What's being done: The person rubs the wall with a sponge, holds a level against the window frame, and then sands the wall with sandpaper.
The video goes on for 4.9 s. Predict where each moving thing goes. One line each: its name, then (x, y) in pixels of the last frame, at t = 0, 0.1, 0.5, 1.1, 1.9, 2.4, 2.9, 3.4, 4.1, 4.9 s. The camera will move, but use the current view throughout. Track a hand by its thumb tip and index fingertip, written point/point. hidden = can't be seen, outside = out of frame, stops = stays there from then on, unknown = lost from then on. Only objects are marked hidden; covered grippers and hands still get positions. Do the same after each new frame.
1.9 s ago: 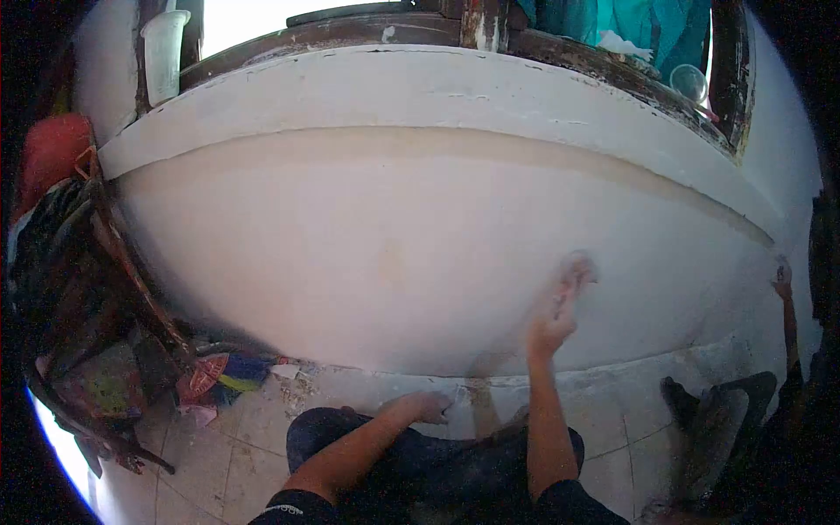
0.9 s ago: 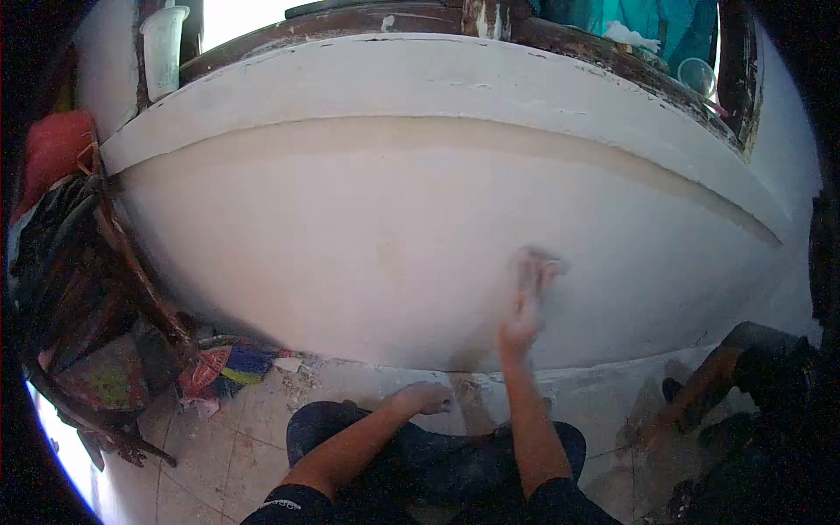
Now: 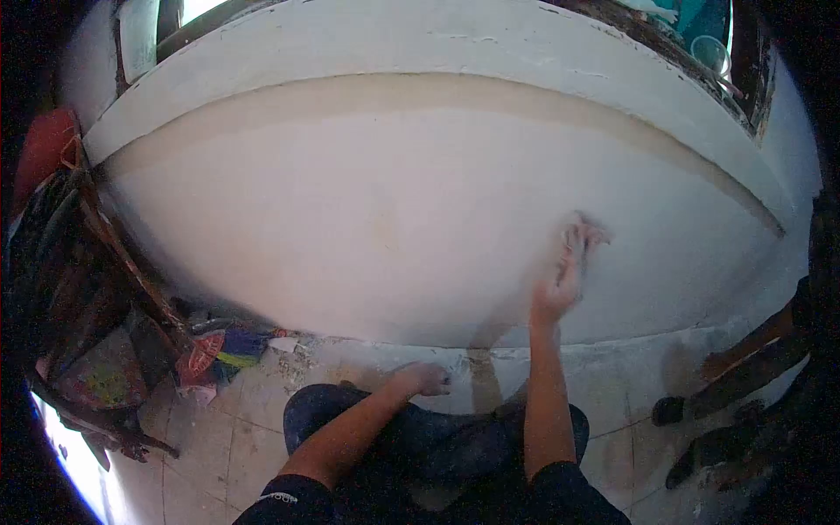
folded piece of sandpaper: (585, 230) (582, 250) (604, 222) (520, 244) (526, 241) (629, 255) (541, 245) (627, 255) (630, 250) (606, 233)
right hand: (553, 257)/(561, 229) (564, 266)/(578, 243) (577, 238)/(595, 212) (474, 273)/(510, 236) (469, 275)/(512, 234) (583, 252)/(625, 249) (479, 273)/(530, 236) (581, 253)/(619, 247) (584, 251)/(623, 238) (556, 253)/(598, 230)

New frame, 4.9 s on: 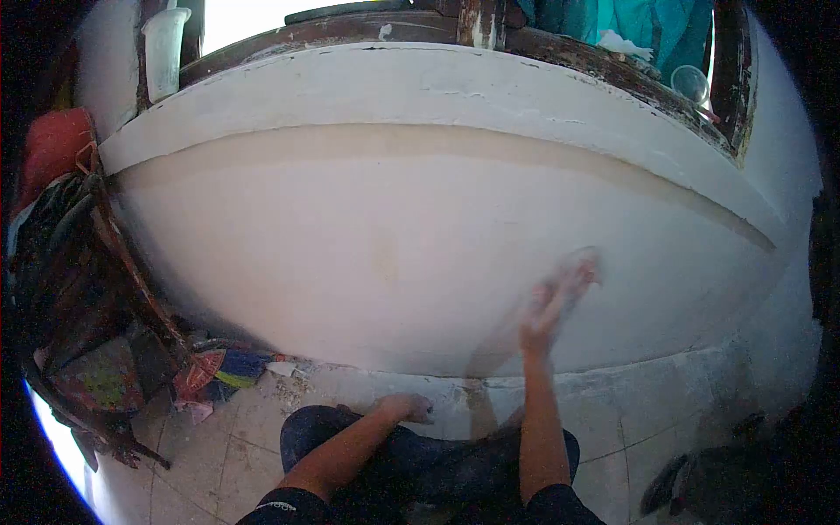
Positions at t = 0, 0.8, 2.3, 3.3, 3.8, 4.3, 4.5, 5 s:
folded piece of sandpaper: (587, 264) (579, 259) (510, 270) (616, 271) (481, 277) (598, 272) (481, 285) (626, 282)
left hand: (430, 423)/(427, 408) (430, 422)/(429, 407) (435, 416)/(439, 393) (431, 421)/(428, 409) (431, 424)/(426, 409) (435, 423)/(431, 408) (428, 430)/(424, 416) (434, 420)/(431, 409)
right hand: (540, 284)/(579, 262) (524, 280)/(574, 258) (458, 304)/(505, 265) (564, 279)/(609, 266) (436, 317)/(477, 274) (536, 284)/(584, 270) (426, 323)/(472, 284) (572, 277)/(616, 274)

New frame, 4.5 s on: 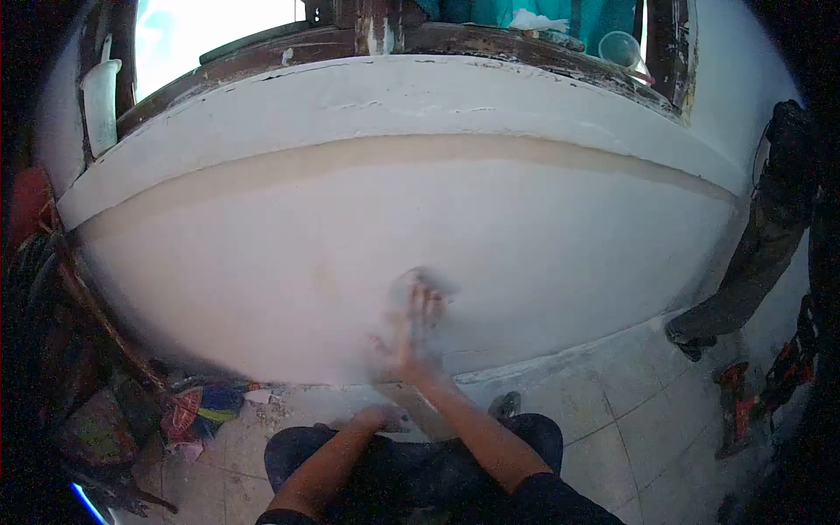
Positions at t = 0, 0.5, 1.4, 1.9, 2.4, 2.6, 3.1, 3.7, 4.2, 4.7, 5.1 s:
folded piece of sandpaper: (423, 287) (573, 261) (521, 245) (551, 252) (443, 272) (508, 253) (461, 264) (561, 255) (519, 268) (507, 304) (500, 326)
left hand: (408, 435)/(403, 421) (410, 425)/(407, 414) (411, 424)/(408, 414) (410, 425)/(403, 412) (409, 427)/(406, 413) (410, 427)/(406, 413) (416, 420)/(412, 409) (414, 420)/(410, 409) (427, 412)/(422, 407) (769, 290)/(769, 233) unknown
right hand: (375, 333)/(413, 288) (514, 264)/(562, 254) (454, 279)/(504, 245) (503, 268)/(541, 245) (405, 313)/(436, 267) (456, 285)/(492, 253) (423, 301)/(461, 256) (515, 273)/(557, 254) (507, 295)/(518, 271) (497, 338)/(499, 330) (495, 333)/(499, 319)

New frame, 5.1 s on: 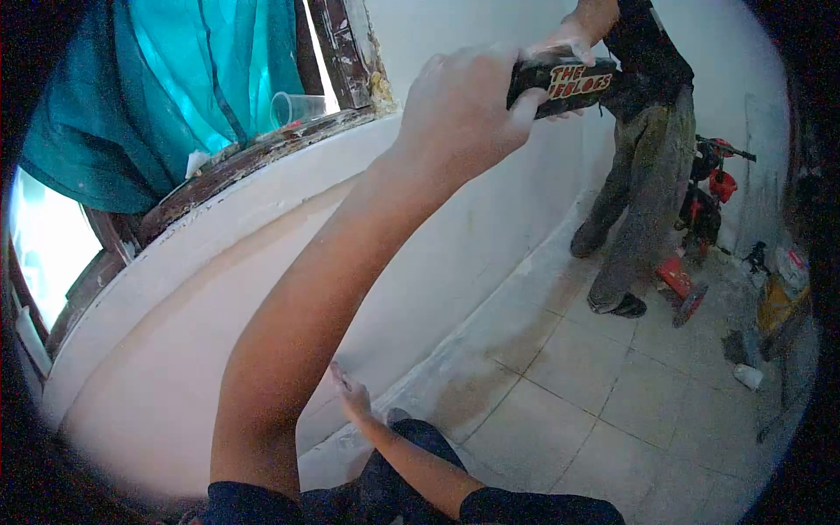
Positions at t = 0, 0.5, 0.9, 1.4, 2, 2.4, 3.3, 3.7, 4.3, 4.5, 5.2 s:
folded piece of sandpaper: (336, 371) (339, 372) (332, 375) (338, 374) (335, 376) (333, 372) (238, 296) (282, 310) (298, 311) (258, 349) (274, 322)
black phone with lettered sticker: (558, 85) (327, 101) hidden (48, 316) (57, 316) stops
left hand: (538, 100)/(518, 65) (216, 160)/(201, 121) unknown
right hand: (333, 379)/(335, 367) (332, 378)/(334, 369) (328, 381)/(325, 379) (336, 381)/(337, 375) (333, 385)/(334, 377) (330, 382)/(332, 371) (234, 323)/(228, 304) (276, 334)/(271, 314) (277, 338)/(297, 309) (244, 391)/(244, 350) (261, 355)/(271, 321)

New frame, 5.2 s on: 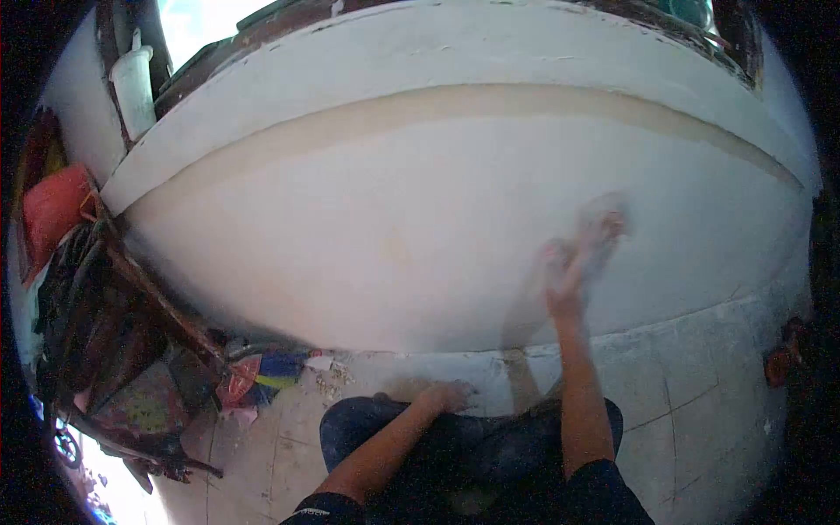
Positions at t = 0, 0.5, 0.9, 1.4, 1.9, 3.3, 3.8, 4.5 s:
folded piece of sandpaper: (606, 217) (566, 226) (574, 230) (578, 233) (609, 235) (595, 204) (579, 204) (610, 264)
right hand: (553, 242)/(603, 212) (510, 265)/(542, 219) (523, 260)/(572, 226) (514, 261)/(564, 227) (550, 250)/(600, 227) (545, 234)/(591, 199) (516, 240)/(555, 198) (560, 271)/(597, 254)

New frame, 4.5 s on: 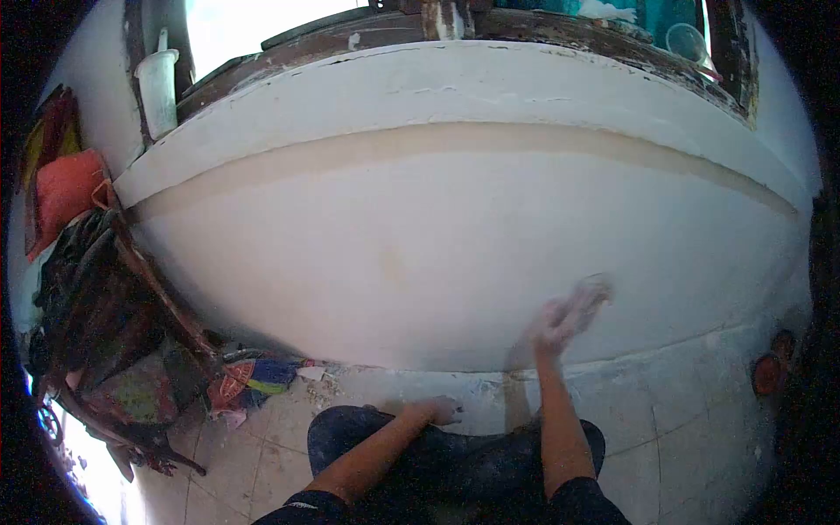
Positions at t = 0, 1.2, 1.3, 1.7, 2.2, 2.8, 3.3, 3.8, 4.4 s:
folded piece of sandpaper: (595, 291) (524, 273) (535, 245) (545, 273) (542, 275) (540, 268) (540, 272) (548, 277) (539, 263)
right hand: (547, 297)/(583, 282) (485, 304)/(507, 266) (495, 283)/(521, 240) (501, 298)/(536, 262) (507, 301)/(541, 265) (498, 295)/(525, 260) (501, 299)/(534, 264) (506, 300)/(541, 268) (506, 290)/(539, 255)

